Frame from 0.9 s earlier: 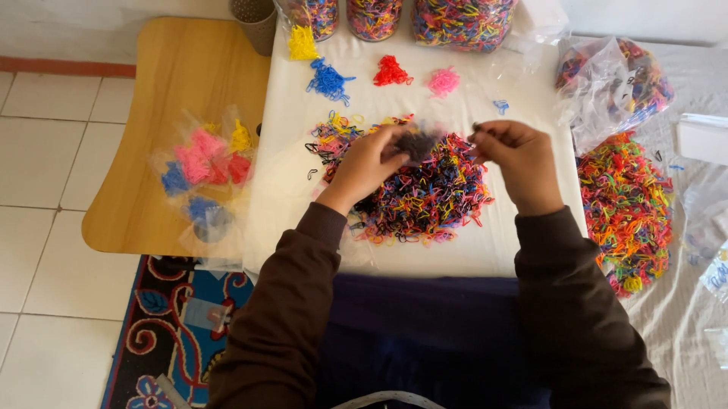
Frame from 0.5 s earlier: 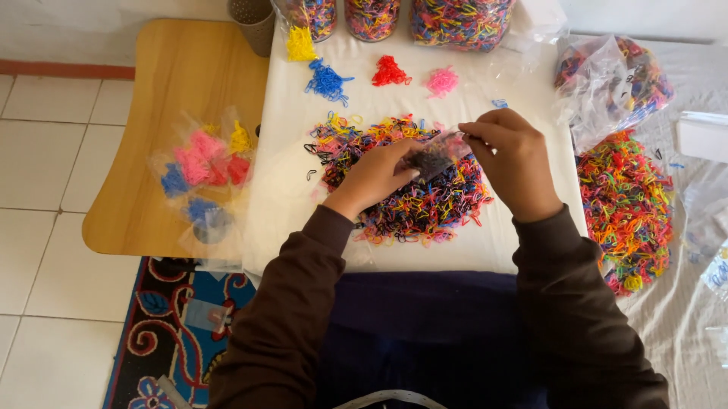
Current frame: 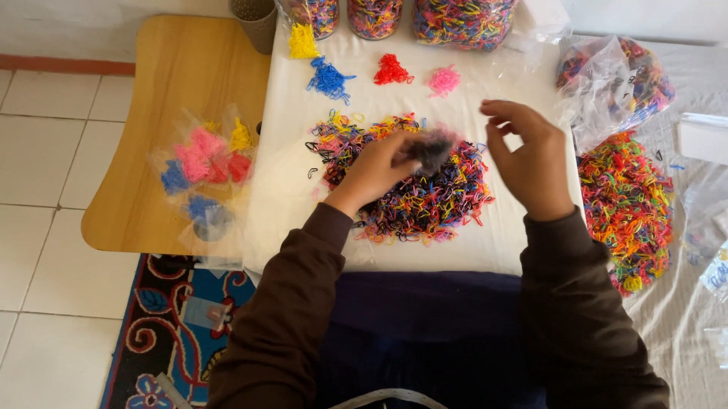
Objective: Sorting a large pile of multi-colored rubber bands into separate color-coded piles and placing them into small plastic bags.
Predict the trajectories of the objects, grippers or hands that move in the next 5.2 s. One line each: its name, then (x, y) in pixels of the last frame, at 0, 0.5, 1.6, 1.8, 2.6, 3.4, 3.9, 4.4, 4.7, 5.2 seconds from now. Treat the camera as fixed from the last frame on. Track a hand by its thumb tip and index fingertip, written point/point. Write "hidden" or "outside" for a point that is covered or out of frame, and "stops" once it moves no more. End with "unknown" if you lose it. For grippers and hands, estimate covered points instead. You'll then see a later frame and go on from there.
small clear plastic bag of black rubber bands: (431, 151) (389, 106) (405, 123) (407, 127) (411, 131) (410, 129) (416, 136) (440, 167) (440, 167) (404, 124)
black rubber band: hidden hidden hidden hidden hidden (431, 166) (471, 141) (460, 141) hidden hidden
left hand: (417, 165)/(425, 138) (389, 124)/(371, 105) (403, 142)/(396, 119) (404, 146)/(397, 123) (409, 146)/(401, 123) (407, 146)/(401, 122) (412, 154)/(407, 126) (427, 180)/(434, 156) (427, 180)/(434, 154) (400, 141)/(392, 118)
right hand: (492, 127)/(484, 110) (433, 189)/(430, 171) (457, 157)/(452, 145) (458, 159)/(455, 142) (457, 167)/(449, 151) (432, 167)/(430, 160) (478, 139)/(477, 128) (473, 144)/(464, 136) (477, 145)/(463, 133) (443, 170)/(436, 165)

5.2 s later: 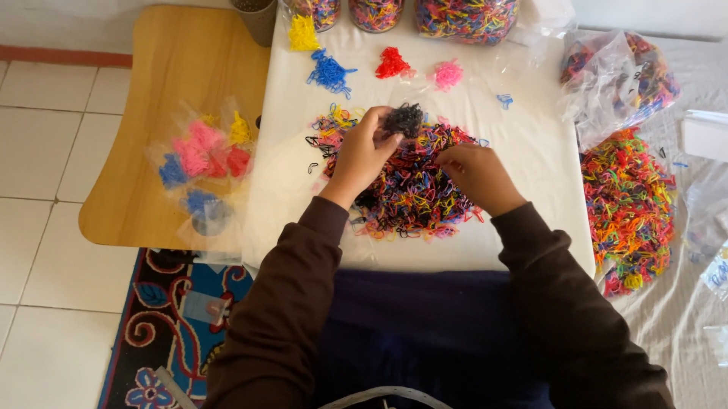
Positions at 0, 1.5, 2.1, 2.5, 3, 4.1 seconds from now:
small clear plastic bag of black rubber bands: (405, 118) (413, 128) (421, 134) (425, 138) (439, 152) (382, 103)
black rubber band: hidden (457, 152) (462, 142) (473, 128) (479, 125) hidden
left hand: (401, 135)/(393, 112) (406, 142)/(400, 117) (414, 150)/(409, 123) (416, 151)/(413, 123) (424, 164)/(432, 143) (378, 118)/(366, 96)
right hand: (444, 165)/(438, 160) (463, 151)/(456, 132) (467, 135)/(468, 124) (471, 134)/(478, 120) (477, 126)/(480, 115) (366, 202)/(356, 194)

